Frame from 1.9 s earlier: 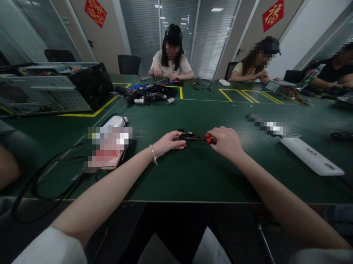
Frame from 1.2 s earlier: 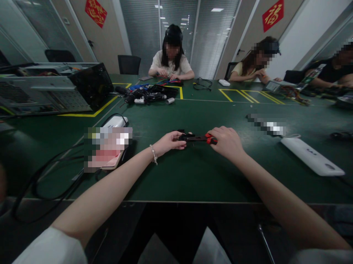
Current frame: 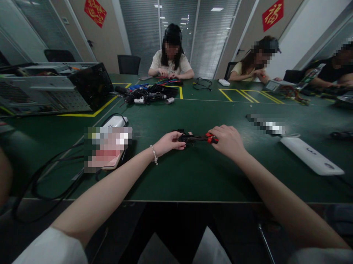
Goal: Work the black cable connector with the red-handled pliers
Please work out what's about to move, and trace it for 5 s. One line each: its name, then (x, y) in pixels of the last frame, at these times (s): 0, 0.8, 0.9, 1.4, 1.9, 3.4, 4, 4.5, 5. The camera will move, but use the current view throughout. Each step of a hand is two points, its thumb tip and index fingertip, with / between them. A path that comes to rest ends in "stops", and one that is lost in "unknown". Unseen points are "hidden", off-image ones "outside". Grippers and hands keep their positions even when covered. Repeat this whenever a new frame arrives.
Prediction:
red-handled pliers: (209, 138) (211, 141) (211, 141) (212, 138) (213, 133) (211, 119) (208, 130) (206, 133) (205, 134)
black connector piece: (184, 139) (177, 142) (177, 143) (178, 145) stops
left hand: (185, 145)/(187, 138) (180, 147)/(179, 141) (179, 149)/(178, 143) (178, 151)/(177, 143) (174, 131)/(169, 131) (179, 135)/(177, 126) (182, 139)/(179, 129) (183, 140)/(180, 128) (183, 141)/(181, 130)
right hand: (212, 140)/(209, 134) (216, 143)/(212, 140) (215, 143)/(211, 140) (216, 141)/(211, 135) (215, 137)/(212, 131) (214, 123)/(211, 117) (212, 133)/(208, 128) (210, 136)/(206, 130) (209, 136)/(206, 132)

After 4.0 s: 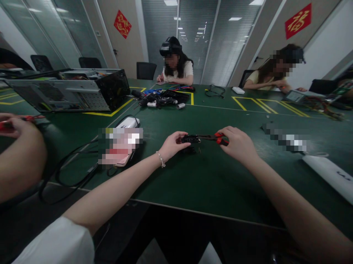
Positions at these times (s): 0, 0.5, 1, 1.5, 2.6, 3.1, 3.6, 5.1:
red-handled pliers: (218, 139) (215, 141) (214, 143) (214, 143) (215, 142) (215, 142) (215, 142) (210, 144)
right hand: (222, 142)/(217, 136) (219, 144)/(215, 138) (218, 145)/(215, 140) (218, 145)/(216, 141) (218, 145)/(216, 141) (218, 144)/(216, 140) (218, 144)/(216, 140) (214, 146)/(211, 142)

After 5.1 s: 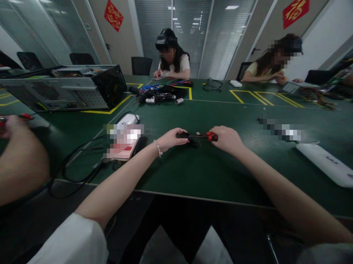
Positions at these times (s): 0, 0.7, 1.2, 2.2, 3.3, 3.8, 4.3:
red-handled pliers: (209, 136) (215, 153) (213, 145) stops
black connector piece: (183, 136) (184, 151) (186, 144) (184, 144) stops
left hand: (188, 141)/(189, 133) (191, 159)/(190, 149) (192, 151)/(190, 143) (188, 150)/(189, 140) (188, 149)/(186, 142) (187, 150)/(184, 144) (185, 148)/(185, 141)
right hand: (213, 139)/(210, 135) (220, 155)/(216, 150) (217, 148)/(214, 143) (213, 148)/(211, 143) stops

